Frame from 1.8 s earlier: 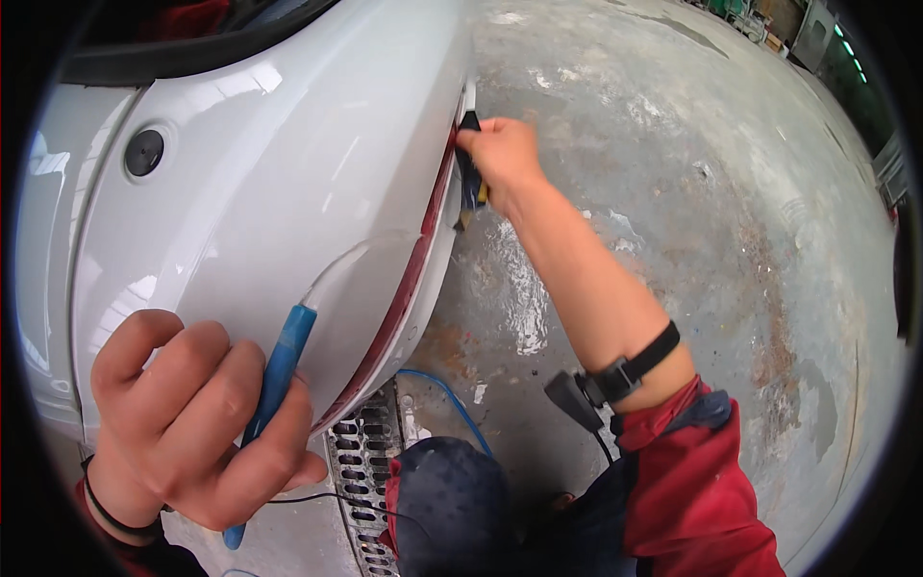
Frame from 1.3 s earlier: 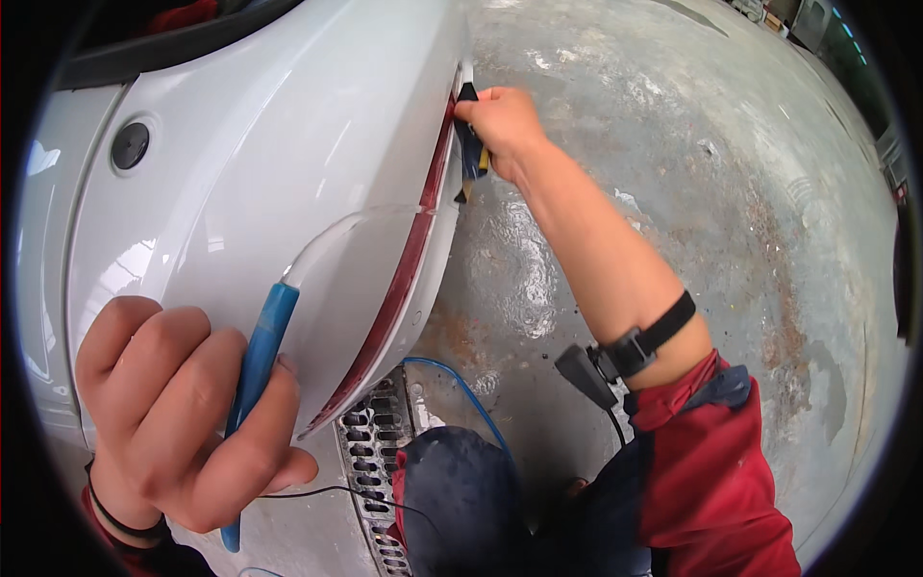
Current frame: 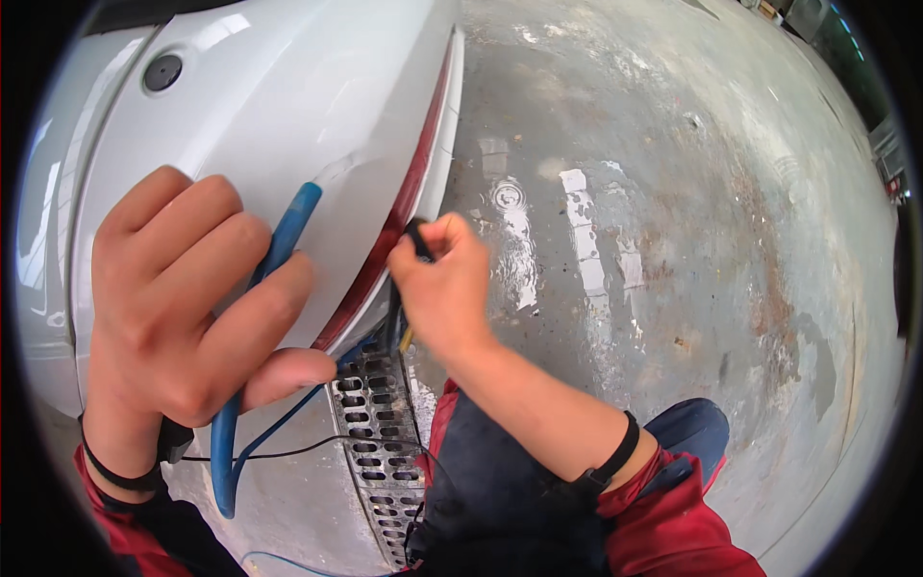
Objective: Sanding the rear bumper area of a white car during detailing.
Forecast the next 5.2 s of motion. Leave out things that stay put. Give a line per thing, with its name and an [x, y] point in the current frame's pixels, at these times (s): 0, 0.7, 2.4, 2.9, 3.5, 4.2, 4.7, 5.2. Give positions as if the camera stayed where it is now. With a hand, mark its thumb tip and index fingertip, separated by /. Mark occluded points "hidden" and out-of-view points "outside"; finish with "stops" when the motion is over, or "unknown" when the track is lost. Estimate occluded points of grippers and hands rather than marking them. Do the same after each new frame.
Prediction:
blue water hose: [225, 426] [225, 399] [266, 146] [267, 166] [238, 195] [249, 199] [273, 213] [290, 174]
black and yellow sandpaper: [411, 267] [425, 209] [429, 101] [458, 66] [427, 109] [433, 169] [436, 111] [439, 91]
left hand: [337, 367]/[273, 268] [285, 284]/[243, 222] [349, 21]/[291, 45] [351, 1]/[290, 31] [357, 5]/[300, 33] [362, 17]/[306, 43] [373, 46]/[315, 56] [380, 35]/[313, 48]
right hand: [400, 252]/[414, 255] [411, 243]/[435, 193] [433, 79]/[440, 61] [437, 58]/[435, 48] [405, 145]/[414, 112] [416, 206]/[428, 181] [416, 135]/[430, 153] [423, 103]/[429, 116]

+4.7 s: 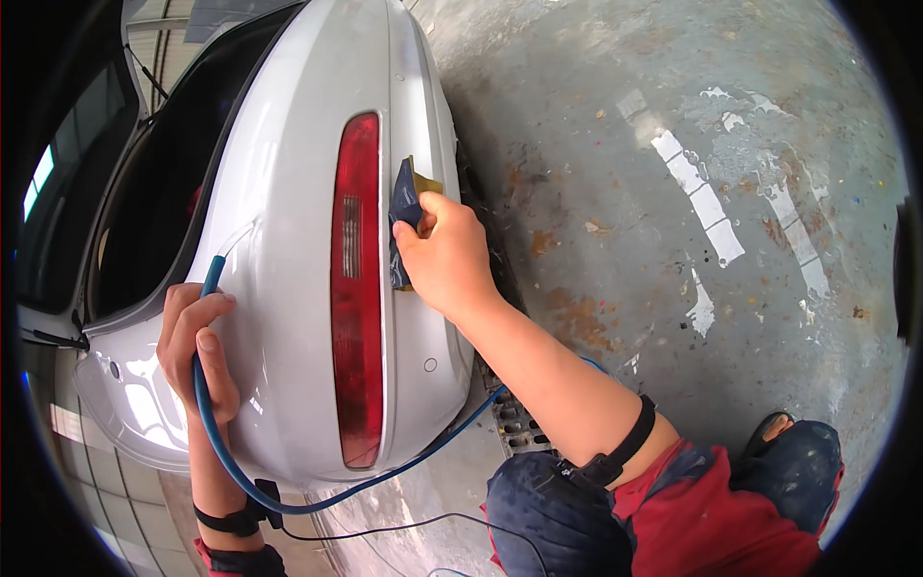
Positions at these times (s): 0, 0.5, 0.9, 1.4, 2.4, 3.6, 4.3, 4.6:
blue water hose: [216, 440] [209, 429] [202, 413] [200, 399] [228, 458] [229, 448] [222, 431] [224, 433]
black and yellow sandpaper: [408, 202] [409, 173] [413, 159] [413, 123] [427, 233] [428, 230] [406, 178] [420, 180]
left hand: [208, 327]/[224, 308] [199, 330]/[219, 307] [194, 328]/[213, 306] [209, 324]/[222, 309] [216, 320]/[229, 306] [231, 324]/[235, 308] [221, 317]/[228, 301] [220, 319]/[227, 301]
right hand: [403, 239]/[426, 248] [400, 197]/[416, 204] [396, 181]/[407, 181] [398, 137]/[399, 139] [408, 257]/[416, 257] [408, 247]/[411, 245] [410, 237]/[414, 204] [421, 224]/[416, 208]

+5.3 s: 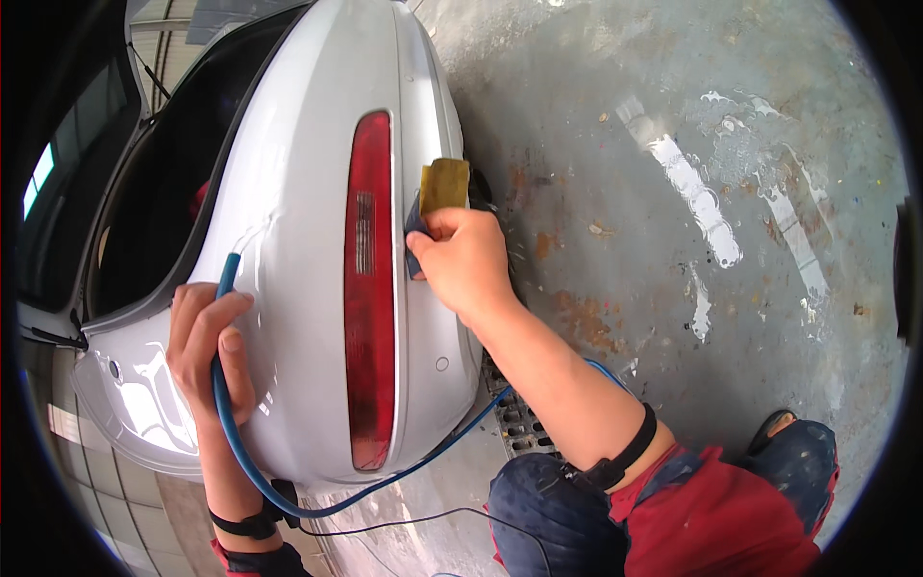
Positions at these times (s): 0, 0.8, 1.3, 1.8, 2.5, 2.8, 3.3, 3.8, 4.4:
blue water hose: [231, 430] [223, 404] [222, 396] [222, 400] [224, 412] [220, 418] [219, 406] stops
black and yellow sandpaper: [437, 195] [435, 135] [436, 148] [442, 183] [427, 75] [463, 106] [416, 165] [403, 114] [414, 150]
right hand: [412, 222]/[411, 225] [411, 153]/[411, 154] [415, 182]/[415, 183] [417, 222]/[421, 216] [419, 118]/[415, 116] [465, 148]/[458, 122] [406, 179]/[415, 139] [404, 131]/[408, 109] [411, 172]/[422, 139]

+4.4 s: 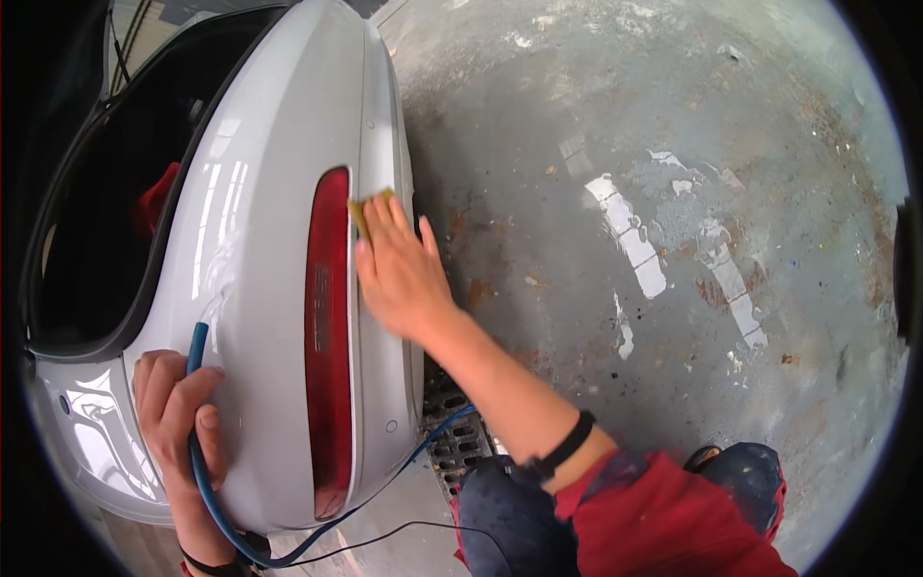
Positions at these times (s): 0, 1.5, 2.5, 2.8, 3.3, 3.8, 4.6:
blue water hose: [205, 488] [240, 513] [240, 515] [240, 518] [232, 521] [229, 517] [230, 509]
black and yellow sandpaper: [368, 211] [375, 368] [379, 238] [375, 290] [383, 407] [377, 330] [413, 321]
left hand: [210, 402]/[203, 380] [248, 405]/[238, 392] [248, 402]/[238, 385] [245, 405]/[235, 403] [236, 404]/[223, 407] [245, 410]/[225, 399] [244, 408]/[229, 404]
right hand: [364, 236]/[376, 197] [372, 395]/[378, 334] [375, 293]/[383, 244] [371, 329]/[382, 265] [374, 437]/[380, 392] [377, 375]/[391, 321] [407, 325]/[410, 272]

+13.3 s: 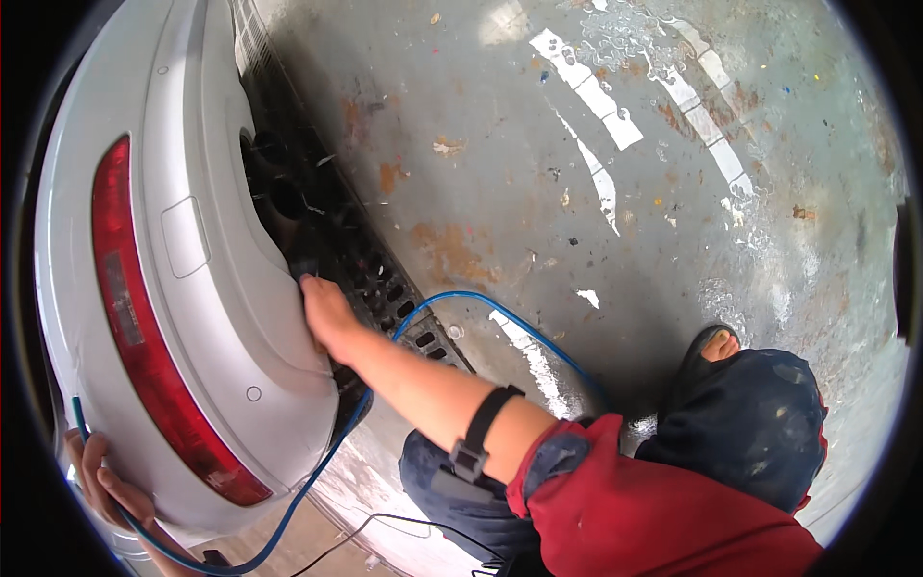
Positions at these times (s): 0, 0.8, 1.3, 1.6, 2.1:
black and yellow sandpaper: [306, 271] [238, 148] [227, 182] [217, 114] [204, 176]
left hand: [97, 465]/[89, 437] [105, 470]/[104, 446] stops
right hand: [304, 277]/[291, 283] [220, 177]/[239, 160] [218, 177]/[238, 158] [206, 132]/[225, 117] [197, 208]/[217, 165]

